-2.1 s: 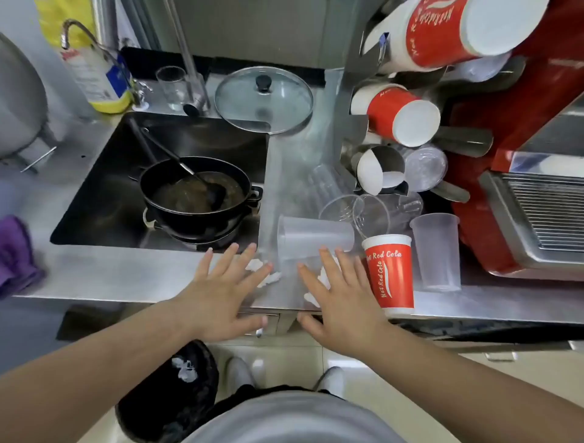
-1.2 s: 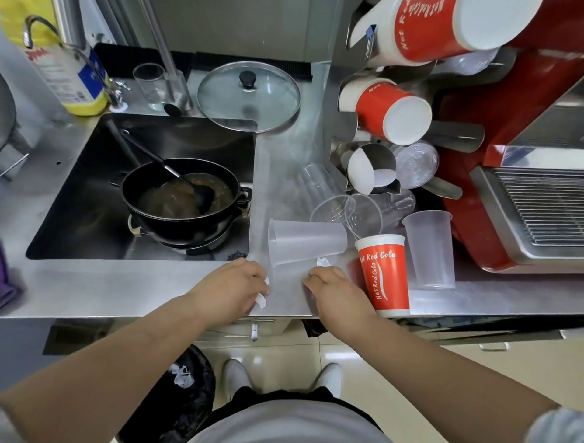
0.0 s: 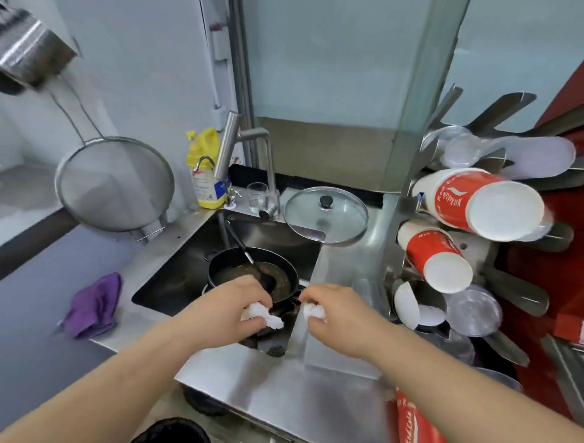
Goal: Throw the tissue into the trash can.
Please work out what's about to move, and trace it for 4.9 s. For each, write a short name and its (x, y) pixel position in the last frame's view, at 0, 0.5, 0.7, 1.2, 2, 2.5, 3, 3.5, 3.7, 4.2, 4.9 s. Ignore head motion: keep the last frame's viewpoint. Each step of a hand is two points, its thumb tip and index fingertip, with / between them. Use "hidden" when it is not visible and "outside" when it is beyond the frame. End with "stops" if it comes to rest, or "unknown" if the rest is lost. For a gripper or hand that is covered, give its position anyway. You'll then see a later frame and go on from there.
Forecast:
crumpled white tissue: (263, 316) (232, 314) (192, 323) (53, 434) outside outside outside outside stops
crumpled white tissue: (314, 311) (290, 291) (255, 296) (107, 394) outside outside outside outside stops
left hand: (265, 320)/(273, 310) (237, 318)/(243, 302) (189, 335)/(199, 314) outside/(30, 440) outside outside outside outside outside outside outside
right hand: (310, 309)/(297, 295) (289, 289)/(272, 276) (255, 292)/(237, 284) (94, 394)/(86, 390) outside outside outside outside outside outside outside

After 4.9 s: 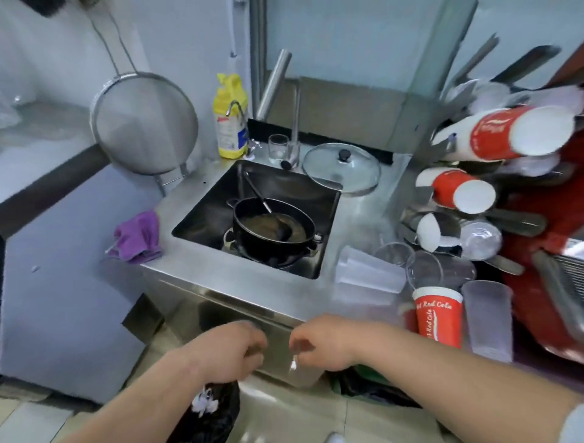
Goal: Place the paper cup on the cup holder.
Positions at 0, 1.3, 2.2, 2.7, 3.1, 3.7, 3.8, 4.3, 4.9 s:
red paper cup: (439, 316) (455, 318) (459, 324) (452, 274) (358, 244) (283, 262) (277, 262) (267, 264) (277, 270)
left hand: (266, 354)/(271, 346) (427, 336)/(444, 314) (430, 336)/(452, 310) (441, 301)/(434, 257) (360, 270)/(356, 234) (290, 283)/(291, 242) (281, 280)/(283, 241) (274, 279)/(274, 237) (289, 230)/(292, 227)
right hand: (295, 357)/(289, 346) (435, 338)/(461, 304) (467, 342)/(460, 311) (460, 280)/(461, 246) (362, 242)/(365, 214) (286, 267)/(285, 233) (279, 270)/(277, 236) (269, 274)/(266, 235) (332, 254)/(324, 244)

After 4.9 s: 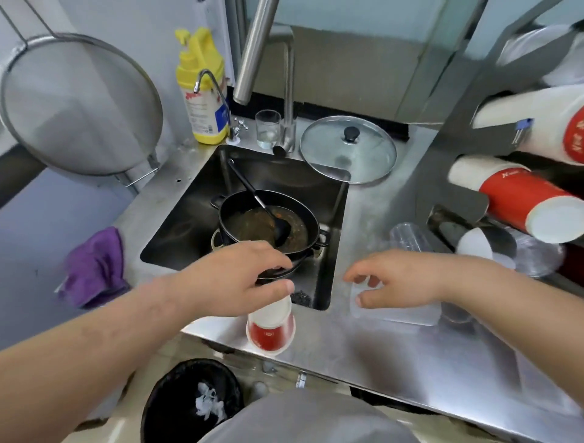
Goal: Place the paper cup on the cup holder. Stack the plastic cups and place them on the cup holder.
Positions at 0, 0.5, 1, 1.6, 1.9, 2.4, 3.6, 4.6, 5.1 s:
frosted plastic cup: (398, 311) (398, 311) (406, 329) (442, 352) (427, 359) (414, 357) (404, 355) stops
clear plastic cup: (410, 239) (410, 239) (410, 239) (410, 239) (410, 239) (410, 239) (410, 239) (404, 266) (392, 259)
left hand: (294, 285)/(297, 264) (383, 301)/(387, 268) (396, 345)/(413, 303) (416, 371)/(429, 311) (419, 380)/(416, 314) (418, 377)/(426, 324) (382, 259)/(385, 259) (399, 267)/(395, 272) (385, 264)/(384, 259)
right hand: (353, 298)/(339, 278) (401, 312)/(394, 280) (425, 352)/(419, 303) (469, 376)/(465, 318) (455, 376)/(442, 315) (429, 373)/(415, 312) (409, 274)/(410, 252) (413, 279)/(412, 264) (407, 266)/(403, 263)

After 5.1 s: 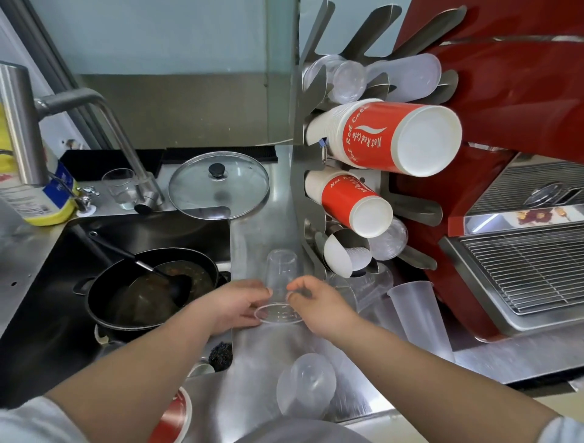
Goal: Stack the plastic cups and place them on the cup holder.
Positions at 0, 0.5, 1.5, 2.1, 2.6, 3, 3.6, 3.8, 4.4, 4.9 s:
clear plastic cup: (280, 285) (268, 256) (257, 250) stops
clear plastic cup: (363, 290) (363, 290) (363, 290) (363, 290) (363, 290) (363, 290) (361, 292) (350, 297) (331, 320) (330, 323)
left hand: (273, 294)/(272, 288) (260, 273)/(258, 257) (251, 264)/(246, 232) (241, 263)/(234, 252) (270, 291)/(274, 283) (321, 318)/(336, 286) (325, 328)/(353, 299) (313, 336)/(346, 313) (320, 333)/(335, 297) (303, 340)/(323, 289)
right hand: (288, 291)/(286, 289) (277, 265)/(280, 250) (268, 258)/(266, 240) (267, 257)/(271, 260) (270, 270)/(282, 278) (375, 289)/(374, 301) (363, 305)/(359, 274) (368, 316)/(357, 286) (353, 336)/(340, 296) (345, 342)/(342, 295)

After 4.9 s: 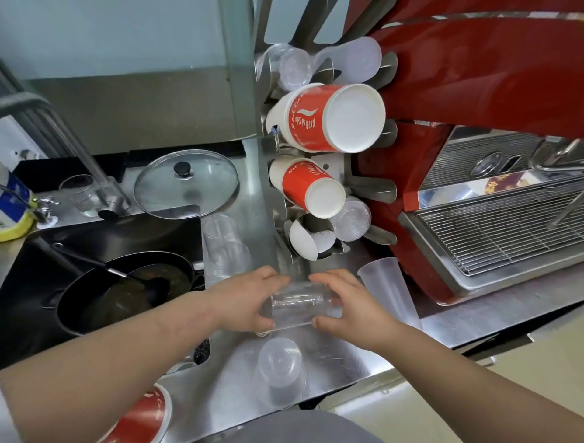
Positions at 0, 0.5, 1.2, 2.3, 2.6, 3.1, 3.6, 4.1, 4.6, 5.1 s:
clear plastic cup: (299, 304) (259, 293) (231, 297) (252, 301) stops
frosted plastic cup: (391, 291) (391, 291) (391, 291) (391, 291) (391, 291) (391, 291) (397, 295) (395, 320) (411, 321) (389, 320)
left hand: (275, 323)/(291, 274) (239, 307)/(264, 270) (219, 310)/(230, 273) (212, 308)/(222, 290) (253, 290)/(265, 263) (380, 314)/(394, 288) (382, 318)/(409, 291) (371, 331)/(399, 301) (400, 335)/(402, 294) (393, 351)/(379, 298)
right hand: (313, 320)/(308, 277) (270, 299)/(263, 261) (226, 296)/(220, 248) (248, 284)/(237, 261) (294, 286)/(277, 261) (415, 311)/(402, 298) (399, 324)/(403, 310) (406, 338)/(407, 314) (425, 339)/(428, 297) (396, 339)/(391, 283)

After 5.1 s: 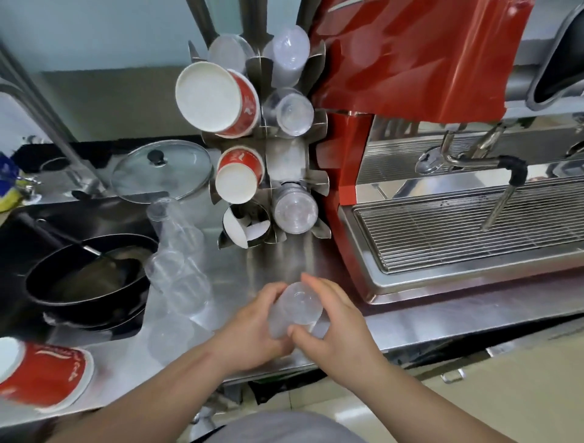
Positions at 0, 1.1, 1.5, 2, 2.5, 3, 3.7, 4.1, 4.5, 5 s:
clear plastic cup: (178, 281) (178, 281) (178, 281) (178, 281) (178, 281) (178, 281) (178, 281) (168, 282) (165, 278) (99, 181)
frosted plastic cup: (296, 311) (177, 261) (138, 290) (152, 316) (187, 342) (196, 341) (200, 333) stops
left hand: (296, 342)/(295, 289) (197, 284)/(173, 212) (159, 313)/(130, 237) (162, 340)/(138, 275) (188, 357)/(176, 310) (193, 355)/(183, 312) (145, 291)/(154, 263) (157, 290)/(156, 244) (155, 285)/(161, 253) (89, 184)/(89, 139)
right hand: (292, 328)/(299, 273) (160, 267)/(148, 183) (125, 300)/(100, 218) (145, 331)/(128, 258) (184, 355)/(174, 297) (191, 356)/(178, 304) (159, 275)/(151, 246) (169, 278)/(165, 245) (167, 276)/(165, 240) (88, 177)/(91, 117)

